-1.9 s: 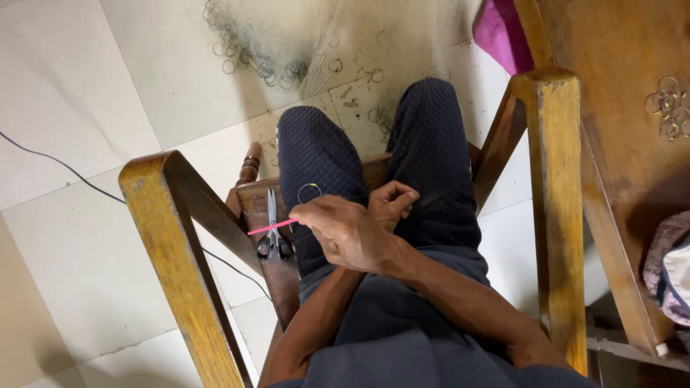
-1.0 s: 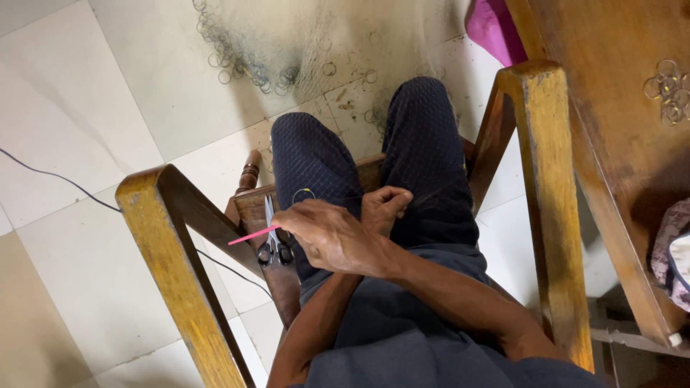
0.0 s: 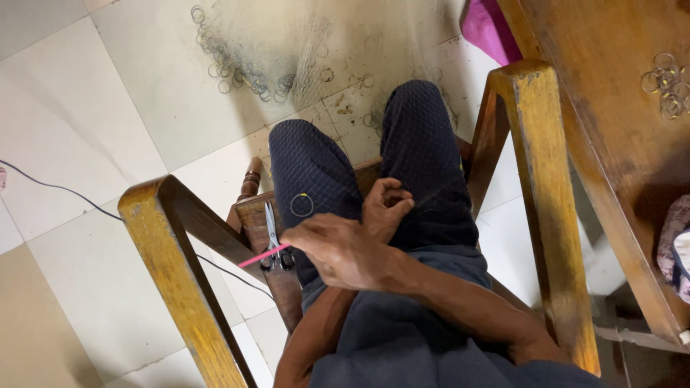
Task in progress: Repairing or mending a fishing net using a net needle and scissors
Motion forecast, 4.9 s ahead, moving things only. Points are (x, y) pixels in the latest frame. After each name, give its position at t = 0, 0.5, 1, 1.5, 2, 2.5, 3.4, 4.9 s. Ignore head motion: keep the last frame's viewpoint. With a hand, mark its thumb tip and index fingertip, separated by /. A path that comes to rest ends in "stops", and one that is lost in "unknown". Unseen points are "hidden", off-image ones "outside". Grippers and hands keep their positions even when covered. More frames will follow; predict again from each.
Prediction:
pink net needle: (280, 248) (509, 176) (441, 200) (415, 200) (384, 199) (332, 259) (302, 277) (440, 200)
left hand: (411, 202)/(399, 186) (409, 189)/(400, 181) (398, 200)/(390, 192) (403, 205)/(395, 196) (395, 214)/(394, 200) (405, 213)/(405, 203) (407, 207)/(406, 206) (402, 202)/(402, 202)
right hand: (306, 253)/(279, 240) (512, 186)/(505, 174) (451, 200)/(438, 197) (418, 199)/(413, 191) (383, 201)/(385, 201) (383, 218)/(387, 203) (310, 268)/(301, 277) (440, 200)/(436, 196)

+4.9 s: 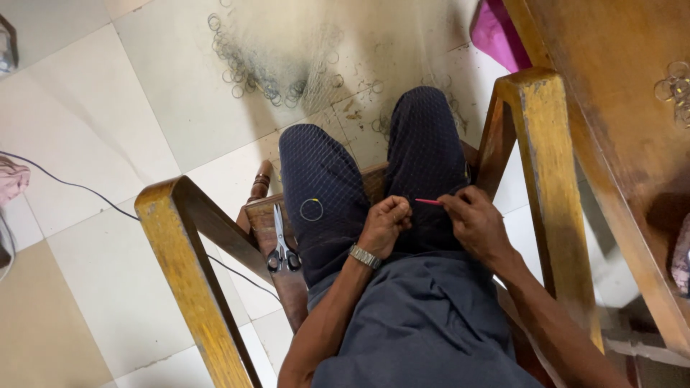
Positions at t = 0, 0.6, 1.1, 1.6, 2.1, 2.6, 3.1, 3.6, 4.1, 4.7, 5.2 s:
pink net needle: (444, 204) (437, 208) (420, 204) (434, 206) (399, 191) (397, 178) (446, 199) (454, 196) (438, 194) (453, 190) (451, 189)
right hand: (444, 204)/(440, 199) (440, 209)/(438, 205) (428, 204)/(418, 196) (440, 210)/(432, 203) (396, 192)/(397, 187) (393, 181)/(391, 178) (442, 201)/(433, 196) (448, 202)/(437, 201) (444, 199)/(436, 204) (450, 192)/(438, 194) (446, 194)/(434, 195)

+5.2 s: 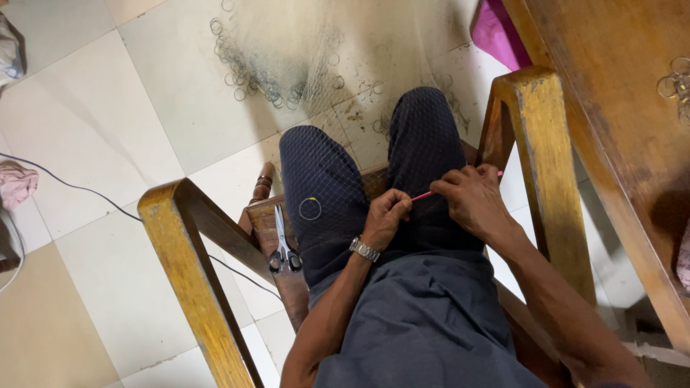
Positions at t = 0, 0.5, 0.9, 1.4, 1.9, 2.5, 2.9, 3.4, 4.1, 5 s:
pink net needle: (451, 188) (440, 182) (433, 199) (437, 199) (388, 236) (298, 336) (291, 320) (278, 305) (368, 206) (430, 219)
left hand: (408, 201)/(411, 203) (416, 212)/(417, 211) (410, 206)/(412, 208) (411, 204)/(412, 207) (409, 207)/(408, 213) (408, 207)/(406, 212) (408, 212)/(408, 216) (408, 209)/(409, 216) (399, 198)/(407, 204) (406, 208)/(407, 209)
right hand: (445, 192)/(434, 193) (428, 193)/(428, 196) (425, 205)/(429, 212) (434, 202)/(431, 208) (362, 238)/(371, 248) (311, 329)/(288, 330) (302, 315)/(281, 315) (290, 300)/(267, 304) (367, 221)/(360, 222) (430, 226)/(426, 219)

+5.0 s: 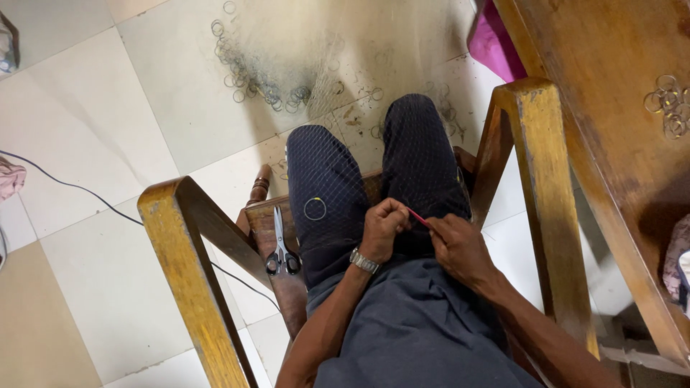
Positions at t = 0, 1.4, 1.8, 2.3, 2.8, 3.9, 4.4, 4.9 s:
pink net needle: (429, 224) (433, 194) (435, 205) (450, 187) (451, 189) (440, 204) (415, 217) (293, 346)
right hand: (430, 232)/(425, 224) (431, 192)/(419, 186) (421, 198)/(413, 203) (453, 191)/(449, 187) (452, 186)/(449, 183) (425, 210)/(412, 210) (396, 227)/(388, 233) (301, 342)/(293, 343)

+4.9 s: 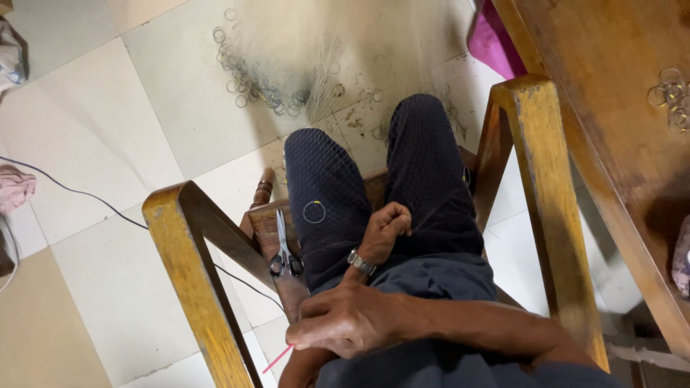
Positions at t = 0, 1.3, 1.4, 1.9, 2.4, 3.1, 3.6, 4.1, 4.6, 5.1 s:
pink net needle: (295, 343) (260, 246) (260, 246) (263, 248) (420, 173) (409, 206) (300, 318) (276, 304) (295, 320) (432, 178)
left hand: (409, 217)/(409, 221) (405, 213)/(392, 198) (411, 212)/(395, 197) (406, 211)/(398, 203) (394, 200)/(398, 203) (393, 203)/(396, 207) (392, 205)/(398, 207) (400, 216)/(399, 204) (404, 197)/(407, 201) (396, 191)/(398, 192)
right hand: (303, 338)/(295, 340) (261, 250)/(253, 248) (260, 250)/(254, 248) (263, 255)/(255, 251) (415, 178)/(412, 158) (404, 209)/(403, 200) (307, 314)/(294, 323) (295, 298)/(275, 303) (306, 319)/(298, 324) (436, 179)/(419, 173)

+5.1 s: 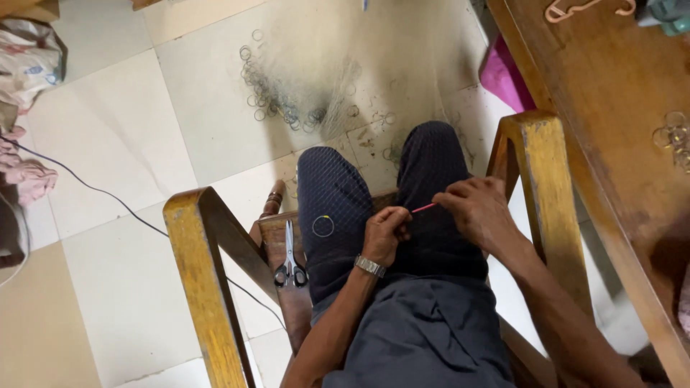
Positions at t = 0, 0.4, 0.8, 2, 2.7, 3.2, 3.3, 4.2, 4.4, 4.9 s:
pink net needle: (442, 202) (446, 194) (433, 194) (416, 217) (305, 319) (301, 321) (301, 320) (302, 315) (293, 304) (281, 254)
right hand: (446, 203)/(431, 196) (444, 201)/(433, 198) (423, 210)/(418, 209) (398, 235)/(396, 233) (308, 319)/(310, 321) (302, 321)/(301, 321) (302, 320)/(301, 321) (306, 314)/(303, 315) (296, 301)/(295, 303) (278, 255)/(282, 255)

